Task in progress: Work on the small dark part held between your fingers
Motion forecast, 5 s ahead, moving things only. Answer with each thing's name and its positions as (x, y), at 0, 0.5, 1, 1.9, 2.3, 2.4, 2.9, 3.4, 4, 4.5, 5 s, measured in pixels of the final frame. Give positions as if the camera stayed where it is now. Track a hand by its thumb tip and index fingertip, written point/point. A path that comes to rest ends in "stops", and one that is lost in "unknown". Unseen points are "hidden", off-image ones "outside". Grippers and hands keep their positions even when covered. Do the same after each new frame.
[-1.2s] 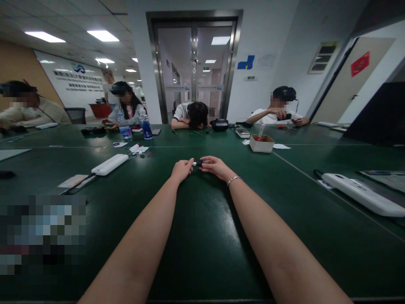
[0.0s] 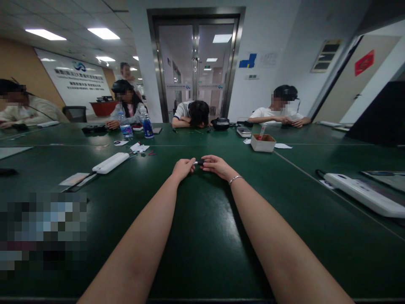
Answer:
left hand: (195, 158)/(194, 168) (197, 161)/(195, 165) (196, 161)/(196, 160) stops

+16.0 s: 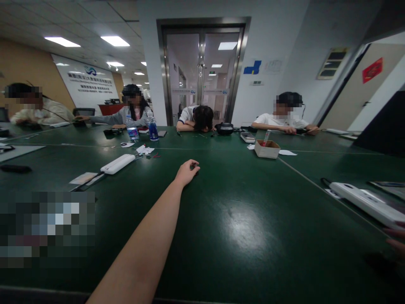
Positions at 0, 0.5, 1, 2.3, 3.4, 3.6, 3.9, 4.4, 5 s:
small dark plastic part: (193, 165) (194, 166) (201, 167) stops

